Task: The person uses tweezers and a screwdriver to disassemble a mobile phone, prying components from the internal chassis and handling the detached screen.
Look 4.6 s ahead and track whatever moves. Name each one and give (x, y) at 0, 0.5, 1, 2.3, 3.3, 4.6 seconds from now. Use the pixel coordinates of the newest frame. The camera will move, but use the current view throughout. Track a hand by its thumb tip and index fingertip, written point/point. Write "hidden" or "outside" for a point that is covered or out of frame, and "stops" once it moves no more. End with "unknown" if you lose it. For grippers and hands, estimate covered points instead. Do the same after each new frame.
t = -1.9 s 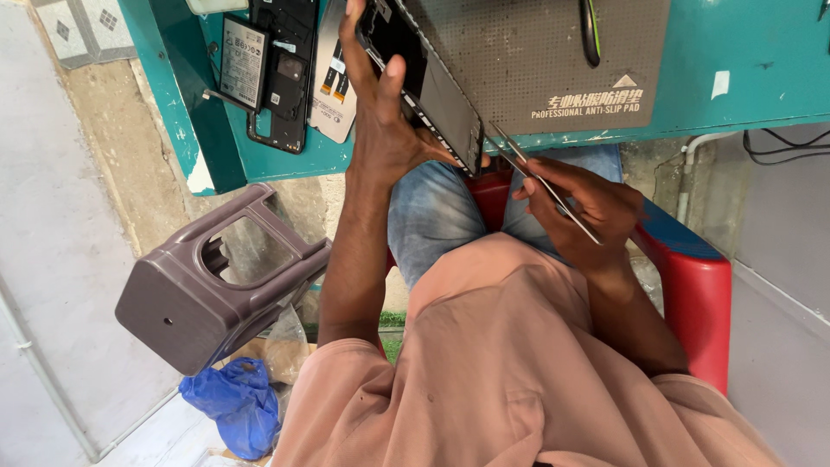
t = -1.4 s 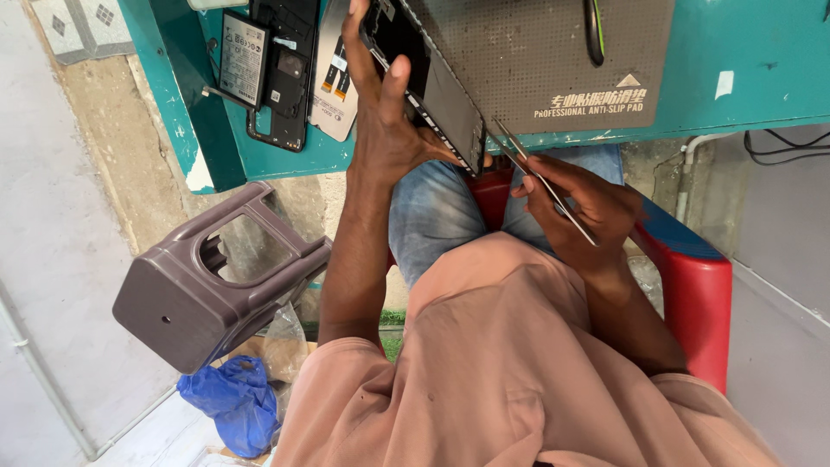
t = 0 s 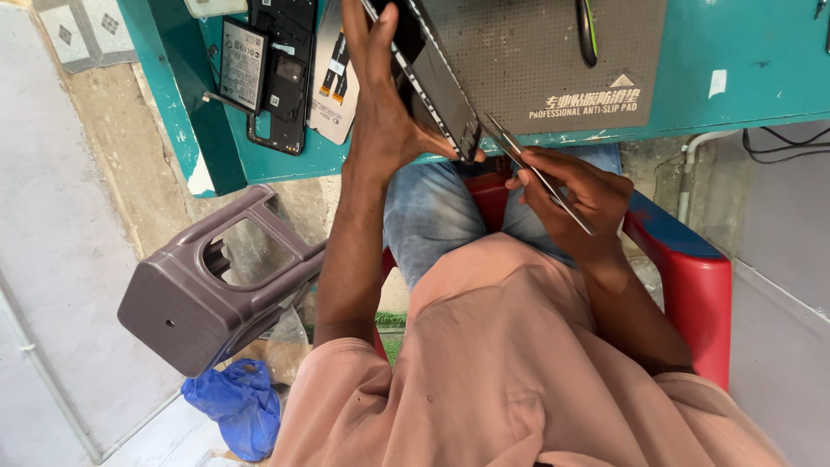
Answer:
black phone chassis: (431, 70) (434, 62) (434, 53) stops
metal tweezers: (537, 175) (531, 164) (530, 163) (531, 162) (525, 157) (519, 150)
left hand: (478, 151)/(384, 22) (471, 150)/(388, 1) (473, 147)/outside (474, 149)/outside (473, 151)/outside (473, 150)/outside
right hand: (524, 171)/(529, 149) (517, 163)/(523, 138) (515, 163)/(521, 138) (518, 160)/(524, 136) (512, 156)/(517, 132) (508, 152)/(513, 128)

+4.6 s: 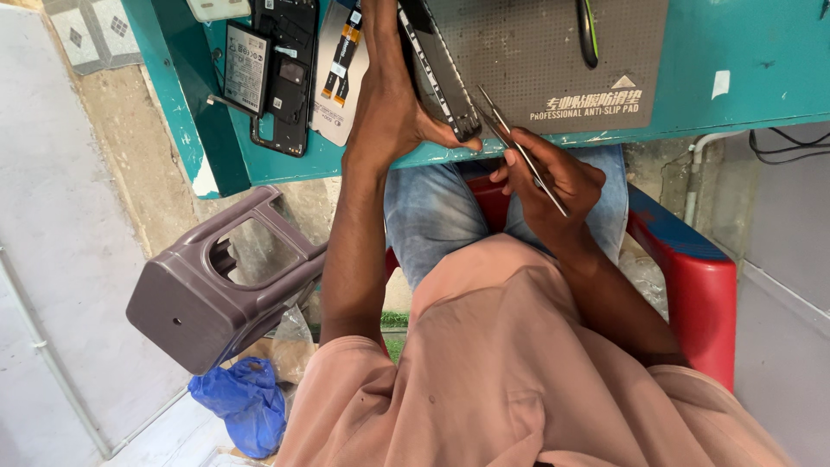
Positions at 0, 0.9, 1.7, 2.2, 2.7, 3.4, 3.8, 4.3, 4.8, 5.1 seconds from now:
metal tweezers: (520, 152) (520, 147) (520, 148) (521, 149) (521, 142) (513, 135) (527, 128) outside outside outside
left hand: (474, 151)/outside (474, 151)/outside (476, 151)/outside (475, 152)/outside (475, 145)/outside (476, 153)/outside (472, 155)/outside (462, 181)/outside stops
right hand: (509, 154)/(515, 129) (505, 150)/(511, 123) (509, 151)/(514, 125) (509, 150)/(515, 124) (506, 143)/(512, 117) (496, 135)/(501, 108) (508, 120)/(512, 88) outside outside outside

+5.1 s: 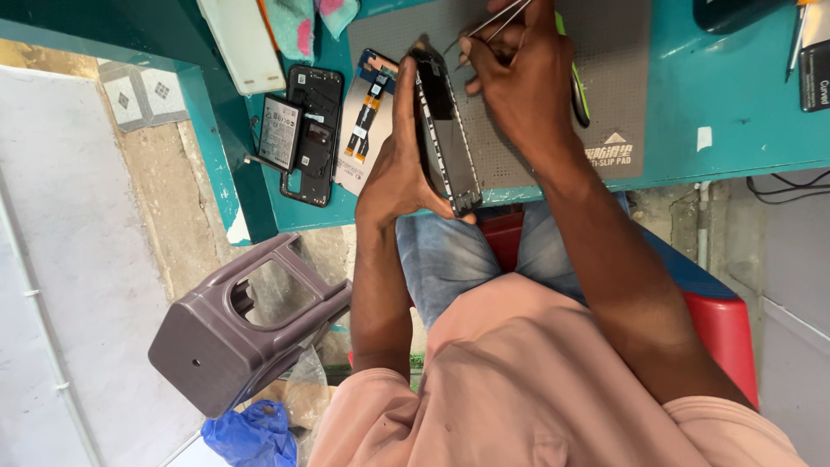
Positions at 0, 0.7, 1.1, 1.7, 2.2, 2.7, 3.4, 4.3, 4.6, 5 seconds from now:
black phone chassis: (446, 131) (449, 133) (448, 133) (448, 134) (451, 131) (450, 131) (452, 134) (439, 125) (391, 123) (413, 146)
metal tweezers: (499, 18) (489, 23) (488, 28) (487, 30) (487, 28) (492, 27) (491, 33) (493, 33) (492, 33) (484, 31)
left hand: (468, 229)/(401, 66) (475, 228)/(403, 64) (476, 234)/(409, 55) (474, 234)/(407, 58) (474, 228)/(409, 66) (474, 226)/(407, 63) (476, 238)/(413, 47) (483, 220)/(394, 59) (480, 163)/(323, 100) (486, 189)/(390, 135)
right hand: (467, 37)/(494, 2) (458, 42)/(485, 12) (456, 43)/(482, 24) (454, 44)/(478, 29) (456, 47)/(476, 48) (462, 53)/(484, 34) (467, 61)/(484, 45) (462, 54)/(478, 63) (453, 61)/(475, 33) (443, 76)/(467, 32)

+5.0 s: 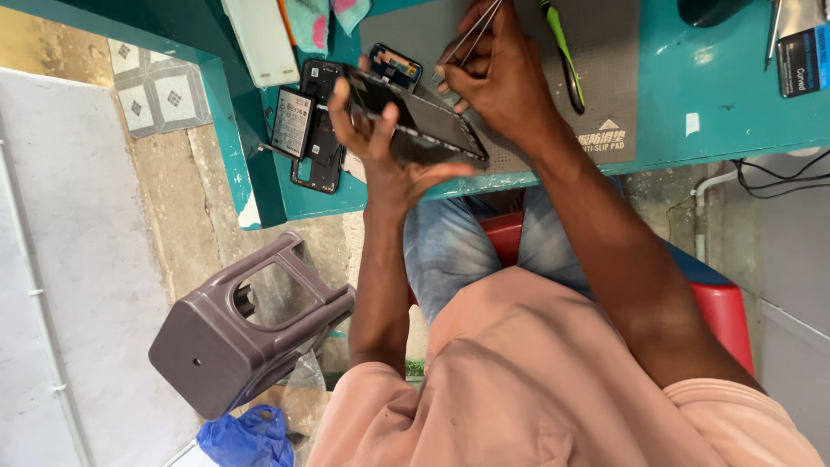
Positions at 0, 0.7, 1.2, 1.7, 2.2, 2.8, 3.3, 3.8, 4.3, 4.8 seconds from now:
black phone chassis: (415, 121) (413, 132) (414, 127) (417, 118) (423, 110) (423, 111) (425, 107) (413, 114) (429, 105) (422, 109)
metal tweezers: (481, 22) (477, 23) (477, 30) (476, 33) (479, 34) (482, 32) (483, 33) (483, 35) (485, 40) (496, 49)
left hand: (484, 168)/(394, 103) (446, 156)/(386, 116) (452, 155)/(392, 115) (452, 151)/(403, 101) (450, 150)/(416, 93) (450, 151)/(414, 93) (450, 151)/(420, 88) (438, 154)/(397, 100) (460, 156)/(438, 88) (451, 157)/(417, 95)
right hand: (443, 65)/(466, 23) (444, 61)/(465, 19) (447, 79)/(465, 32) (446, 77)/(467, 22) (450, 78)/(472, 19) (454, 77)/(479, 16) (453, 77)/(474, 25) (453, 77)/(474, 29) (454, 85)/(480, 25) (458, 100)/(480, 60)

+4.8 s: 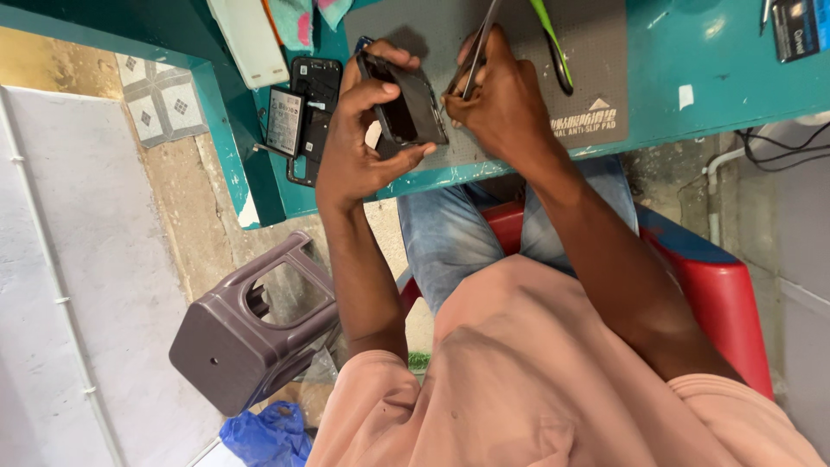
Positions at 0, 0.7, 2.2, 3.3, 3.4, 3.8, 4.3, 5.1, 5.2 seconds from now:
metal tweezers: (481, 42) (493, 69) (494, 80) (467, 28) (468, 29) (491, 71) (468, 31) (497, 54) (492, 45)
left hand: (438, 152)/(396, 90) (439, 159)/(394, 97) (433, 158)/(383, 104) stops
right hand: (447, 95)/(465, 54) (456, 122)/(475, 87) (458, 132)/(478, 96) (438, 73)/(457, 30) (439, 74)/(459, 31) (456, 124)/(474, 90) (440, 74)/(459, 30) (457, 107)/(475, 71) (452, 89)/(472, 54)

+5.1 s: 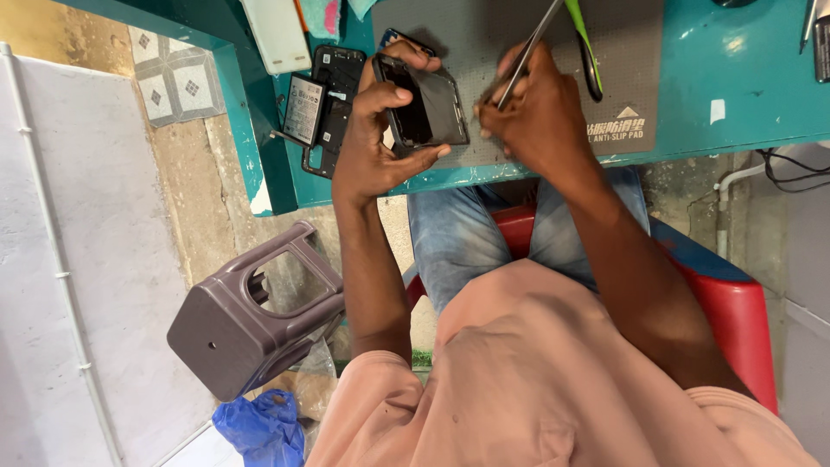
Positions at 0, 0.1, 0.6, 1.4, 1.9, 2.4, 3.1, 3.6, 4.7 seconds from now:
metal tweezers: (527, 51) (522, 41) (512, 35) (516, 33) (513, 30) (511, 33) (504, 53) (502, 60) (549, 33)
left hand: (455, 154)/(411, 96) (454, 153)/(410, 97) (455, 151)/(409, 93) (473, 147)/(425, 77) (470, 149)/(423, 81) (457, 150)/(413, 93) (457, 151)/(411, 94) (457, 152)/(411, 93) (456, 155)/(407, 99)
right hand: (481, 103)/(503, 67) (477, 85)/(501, 49) (465, 77)/(494, 43) (468, 66)/(496, 38) (467, 64)/(496, 35) (472, 76)/(494, 41) (476, 120)/(487, 78) (478, 124)/(487, 85) (494, 77)/(520, 31)

